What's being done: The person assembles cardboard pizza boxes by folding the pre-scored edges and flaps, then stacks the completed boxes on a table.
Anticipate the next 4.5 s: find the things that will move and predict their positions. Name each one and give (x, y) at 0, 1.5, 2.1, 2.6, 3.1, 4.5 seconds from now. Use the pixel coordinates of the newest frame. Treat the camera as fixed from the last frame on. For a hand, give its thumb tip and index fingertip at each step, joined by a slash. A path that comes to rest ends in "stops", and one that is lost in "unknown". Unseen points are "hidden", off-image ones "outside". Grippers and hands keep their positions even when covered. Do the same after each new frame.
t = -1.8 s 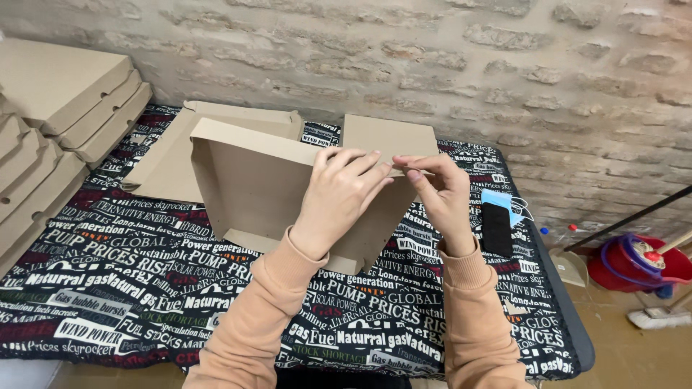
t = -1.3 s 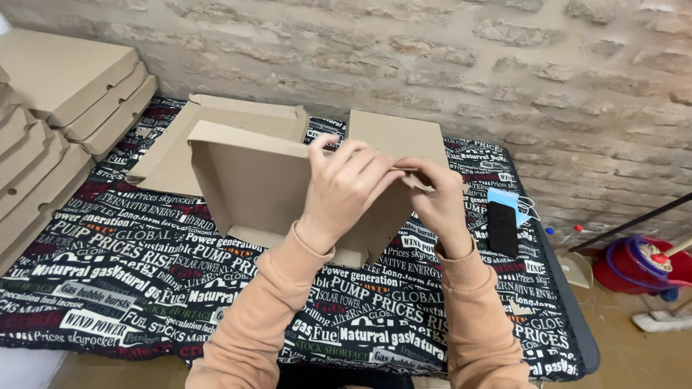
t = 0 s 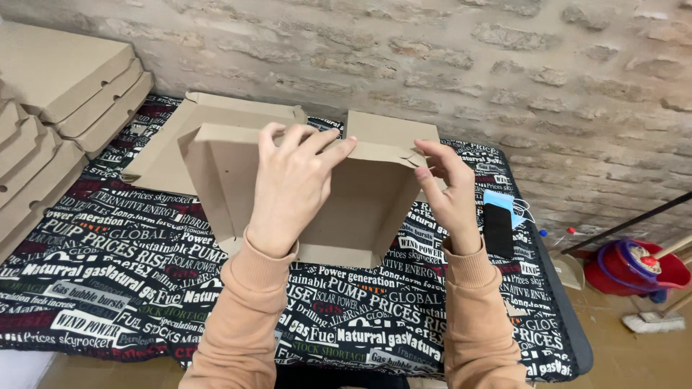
brown cardboard pizza box base: (308, 197) (277, 210) (296, 169) (267, 162) (207, 123) (224, 141)
left hand: (319, 154)/(350, 144) (392, 174)/(398, 160) (229, 215)/(218, 179) (239, 226)/(226, 221) (185, 163)/(160, 158) (277, 198)/(279, 178)
right hand: (418, 167)/(419, 144) (383, 207)/(382, 200) (337, 225)/(343, 213) (318, 207)/(319, 195) (344, 237)/(332, 232) (335, 252)/(328, 252)

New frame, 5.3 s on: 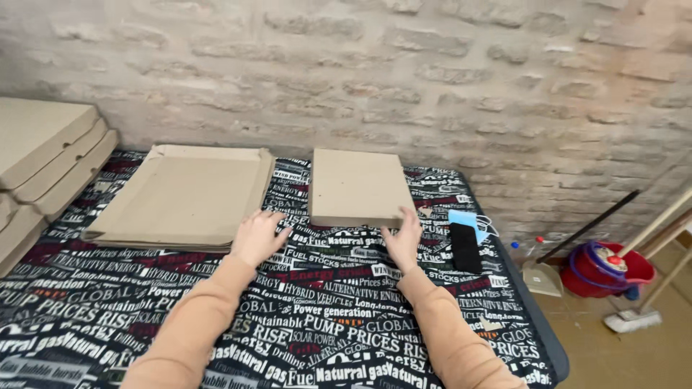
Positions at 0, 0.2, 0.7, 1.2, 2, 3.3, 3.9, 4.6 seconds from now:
brown cardboard pizza box lid: (359, 185) (360, 185) (364, 180) (356, 182) (413, 151) (186, 282) (201, 277) (204, 279)
brown cardboard pizza box base: hidden hidden (357, 218) (356, 223) (376, 200) (326, 187) stops
left hand: (288, 229)/(286, 218) (326, 218)/(311, 205) (318, 208)/(304, 187) (330, 228)/(307, 212) (329, 232)/(314, 230) (337, 219)/(346, 214) (331, 226)/(339, 213) (307, 222)/(328, 211)
right hand: (381, 226)/(390, 208) (397, 227)/(418, 210) (396, 223)/(413, 203) (405, 215)/(412, 203) (475, 184)/(480, 182) (374, 232)/(360, 209) (352, 219)/(354, 208) (397, 215)/(366, 209)

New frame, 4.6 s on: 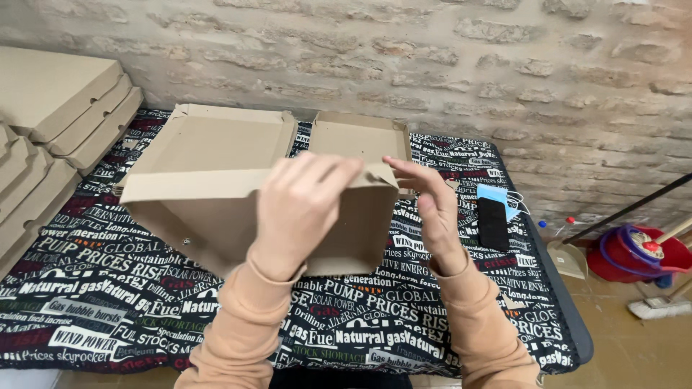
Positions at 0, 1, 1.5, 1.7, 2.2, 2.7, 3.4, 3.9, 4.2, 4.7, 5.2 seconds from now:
brown cardboard pizza box lid: (254, 221) (263, 217) (266, 215) (266, 214) (301, 192) (269, 212) (262, 211) (260, 214) (256, 177) (279, 181) (259, 202)
left hand: (335, 184)/(357, 174) (348, 191)/(368, 172) (386, 191)/(390, 178) (365, 194)/(382, 172) (214, 140)/(203, 101) (340, 188)/(366, 177) (376, 194)/(379, 179) (343, 184)/(348, 180) (180, 137)/(184, 131) (194, 120)/(181, 123) (315, 174)/(340, 163)
right hand: (432, 181)/(397, 174) (385, 195)/(383, 177) (406, 179)/(394, 173) (404, 181)/(401, 182) (428, 186)/(416, 169) (382, 195)/(380, 168) (386, 184)/(388, 186) (400, 193)/(408, 156) (397, 183)/(390, 172) (418, 168)/(422, 147) (376, 191)/(381, 169)

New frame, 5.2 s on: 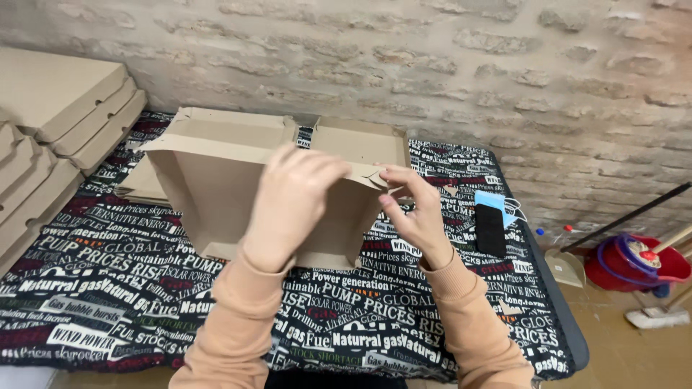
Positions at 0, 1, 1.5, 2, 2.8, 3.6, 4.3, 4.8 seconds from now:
brown cardboard pizza box lid: (259, 203) (251, 215) (267, 195) (321, 128) (304, 156) (218, 158) stops
left hand: (315, 177)/(341, 166) (356, 177)/(344, 175) (362, 159)/(350, 123) (293, 187)/(279, 148) (271, 204)/(268, 199) (210, 186)/(199, 186) (214, 192)/(214, 198) (213, 192)/(211, 204)
right hand: (376, 194)/(380, 173) (364, 215)/(379, 168) (353, 227)/(354, 205) (380, 169)/(380, 162) (365, 171)/(366, 167) (328, 225)/(324, 225) (326, 229)/(323, 227) (325, 231)/(321, 228)

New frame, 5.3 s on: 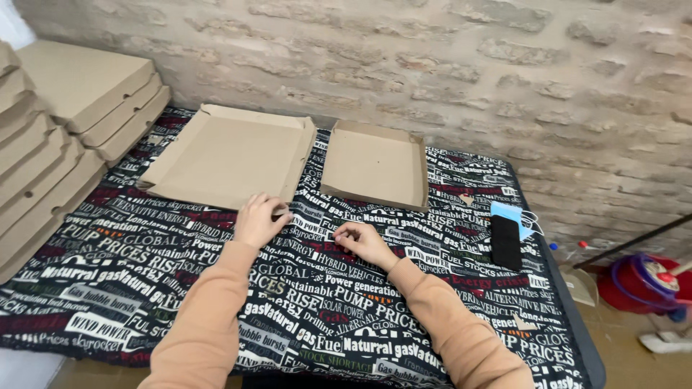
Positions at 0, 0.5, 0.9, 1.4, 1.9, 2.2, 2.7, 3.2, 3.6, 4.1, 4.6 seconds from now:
brown cardboard pizza box base: (376, 164) (375, 164) (374, 166) (361, 166) (281, 195) (293, 215) (302, 216) (314, 206) (329, 219) (297, 213) (303, 210)
left hand: (289, 217)/(285, 209) (298, 215)/(296, 217) (305, 212)/(305, 200) (339, 174)/(321, 127) (366, 167)/(395, 156) (371, 187)/(393, 179) (402, 209)/(405, 202) (317, 181)/(359, 153) (247, 176)/(254, 93) (371, 189)/(392, 179) (399, 198)/(404, 190)
right hand: (337, 239)/(332, 236) (368, 212)/(367, 210) (379, 193)/(377, 194) (325, 267)/(318, 231) (430, 204)/(438, 177) (401, 196)/(408, 186) (428, 196)/(418, 192) (408, 227)/(409, 180) (443, 209)/(419, 182) (401, 196)/(405, 181) (426, 188)/(421, 183)

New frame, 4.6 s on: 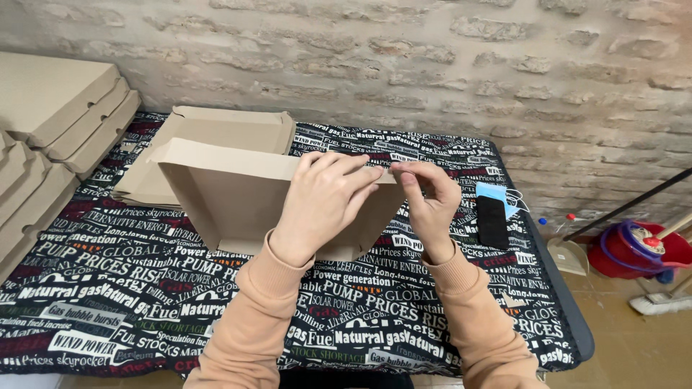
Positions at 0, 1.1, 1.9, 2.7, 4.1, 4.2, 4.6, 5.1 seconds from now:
brown cardboard pizza box base: (281, 203) (287, 201) (266, 201) (246, 189) (235, 129) (214, 122) (213, 156) (214, 157)
left hand: (377, 184)/(381, 175) (249, 156)/(250, 108) (361, 192)/(366, 185) (364, 153)/(352, 134) (207, 166)/(197, 166) (190, 164)/(178, 166) (192, 186)/(183, 191) (194, 189)/(185, 196)
right hand: (402, 171)/(397, 167) (391, 178)/(390, 171) (387, 190)/(387, 189) (341, 216)/(333, 214) (347, 192)/(336, 191) (334, 203)/(331, 196) (324, 221)/(324, 207) (325, 226)/(320, 220)

